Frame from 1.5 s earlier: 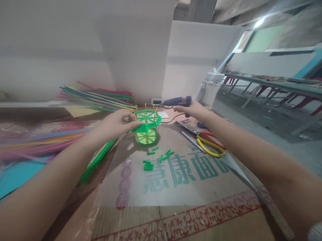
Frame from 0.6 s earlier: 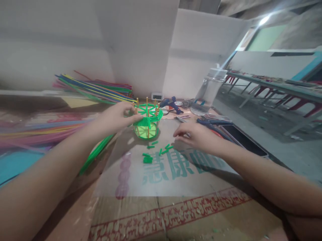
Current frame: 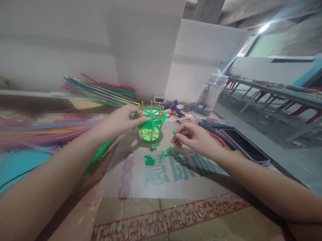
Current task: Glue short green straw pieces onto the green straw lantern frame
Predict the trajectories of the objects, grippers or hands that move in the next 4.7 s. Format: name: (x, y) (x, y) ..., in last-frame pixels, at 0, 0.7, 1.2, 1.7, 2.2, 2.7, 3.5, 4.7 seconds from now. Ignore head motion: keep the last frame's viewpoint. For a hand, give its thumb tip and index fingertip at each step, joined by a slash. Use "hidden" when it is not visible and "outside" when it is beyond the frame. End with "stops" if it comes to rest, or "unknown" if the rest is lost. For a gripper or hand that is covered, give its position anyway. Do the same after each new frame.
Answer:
short green straw piece: (174, 133) (160, 128) (159, 128) (159, 127) (158, 127) (158, 126) hidden hidden
left hand: (150, 119)/(140, 121) (152, 121)/(143, 123) (152, 121)/(143, 124) (151, 121)/(144, 123) (151, 120)/(144, 123) (151, 121)/(144, 123) (152, 121)/(143, 123) (155, 131)/(154, 122)
right hand: (173, 136)/(176, 137) (159, 129)/(162, 136) (158, 129)/(159, 138) (160, 127)/(159, 139) (160, 134)/(159, 125) (159, 133)/(159, 125) (165, 131)/(166, 136) (172, 121)/(175, 126)

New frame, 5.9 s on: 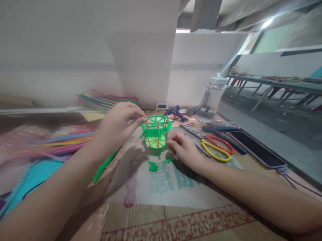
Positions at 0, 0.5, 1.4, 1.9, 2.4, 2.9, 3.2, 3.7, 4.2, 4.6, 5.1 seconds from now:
left hand: (147, 117)/(145, 121) (153, 125)/(146, 128) (145, 120)/(143, 117) (144, 117)/(144, 117) (154, 132)/(153, 131) (156, 132)/(156, 131) (155, 132)/(155, 132) (156, 133)/(156, 132) (156, 133)/(155, 133) (146, 118)/(146, 113) (145, 119)/(149, 122)
right hand: (166, 141)/(169, 144) (167, 136)/(170, 142) (170, 133)/(166, 128) (170, 134)/(168, 134) (172, 135)/(172, 136) (163, 140)/(159, 131) (162, 141)/(158, 132) (162, 140)/(158, 132) (165, 140)/(159, 137) (173, 132)/(176, 136) (164, 147)/(160, 148)

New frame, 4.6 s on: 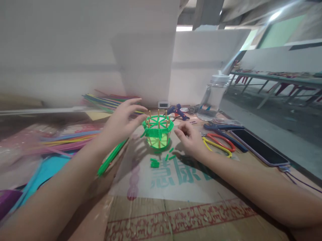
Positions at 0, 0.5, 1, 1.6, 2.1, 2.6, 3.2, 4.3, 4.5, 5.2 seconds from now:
green straw lantern frame: (158, 132) (159, 133) (160, 131) (162, 133) (162, 134) (162, 134) (153, 127) (153, 128) stops
left hand: (147, 116)/(147, 112) (146, 118)/(150, 121) (150, 126)/(148, 111) (157, 135)/(151, 110) (159, 138)/(154, 111) (159, 139)/(156, 111) (147, 126)/(143, 106) (152, 130)/(150, 124) (152, 137)/(150, 123) (150, 137)/(151, 125)
right hand: (173, 130)/(177, 134) (165, 144)/(161, 145) (170, 134)/(170, 137) (170, 132)/(172, 142) (171, 132)/(173, 142) (171, 132)/(173, 141) (181, 118)/(178, 123) (174, 148)/(168, 152) (173, 148)/(171, 151) (180, 118)/(181, 112)

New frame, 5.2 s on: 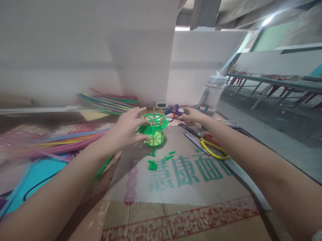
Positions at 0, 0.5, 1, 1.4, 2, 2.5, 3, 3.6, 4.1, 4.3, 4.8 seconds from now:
dark blue hot glue gun: (175, 110) (181, 105) (193, 123) (184, 131) stops
left hand: (148, 138)/(149, 125) (151, 135)/(150, 128) (153, 134)/(152, 127) stops
right hand: (178, 118)/(179, 112) (178, 112)/(181, 110) (182, 128)/(185, 129) (177, 137)/(184, 138) (177, 136)/(185, 136) (177, 137)/(183, 135) stops

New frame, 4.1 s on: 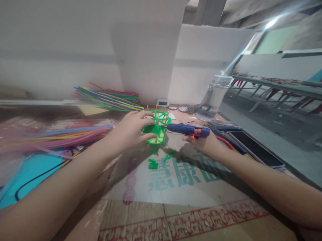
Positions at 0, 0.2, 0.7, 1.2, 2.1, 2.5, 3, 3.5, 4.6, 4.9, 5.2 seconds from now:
dark blue hot glue gun: (188, 130) (187, 131) (186, 132) (188, 130) (200, 119) (188, 102) (177, 109) (176, 111) stops
short green straw piece: (173, 152) (173, 152) (173, 152) (173, 152) (173, 152) (173, 152) (173, 152) (173, 152) (182, 126) (228, 83) (170, 120)
left hand: (155, 136)/(156, 126) (155, 135)/(156, 126) (156, 134)/(155, 126) (156, 136)/(156, 126) (153, 134)/(154, 125) (142, 113)/(147, 110) (143, 117)/(148, 115) (140, 114)/(144, 112) (147, 121)/(149, 120) (153, 127)/(151, 122) (159, 119)/(160, 115)
right hand: (179, 137)/(185, 136) (179, 137)/(185, 136) (178, 138)/(185, 137) (180, 136)/(187, 136) (193, 123)/(190, 130) (182, 108)/(183, 108) (173, 114)/(175, 113) (177, 116)/(180, 110) (181, 131)/(183, 133) (219, 92)/(226, 94) (173, 119)/(177, 122)

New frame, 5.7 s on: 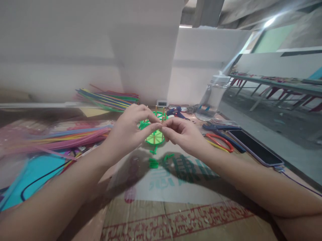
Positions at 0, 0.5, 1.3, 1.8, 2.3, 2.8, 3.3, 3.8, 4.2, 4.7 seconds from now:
left hand: (160, 121)/(157, 125) (150, 123)/(149, 123) (152, 125)/(148, 128) (152, 125)/(148, 128) (152, 125)/(149, 127) (152, 125)/(149, 127) (151, 125)/(147, 127) (152, 125)/(148, 128) (151, 125)/(148, 126) (150, 124)/(148, 123)
right hand: (159, 129)/(163, 133) (159, 130)/(163, 137) (157, 131)/(161, 137) (157, 131)/(163, 137) (162, 132)/(158, 123) (159, 134)/(157, 125) (160, 135)/(158, 123) (164, 133)/(158, 131) (165, 132)/(168, 136) (170, 139)/(169, 142)

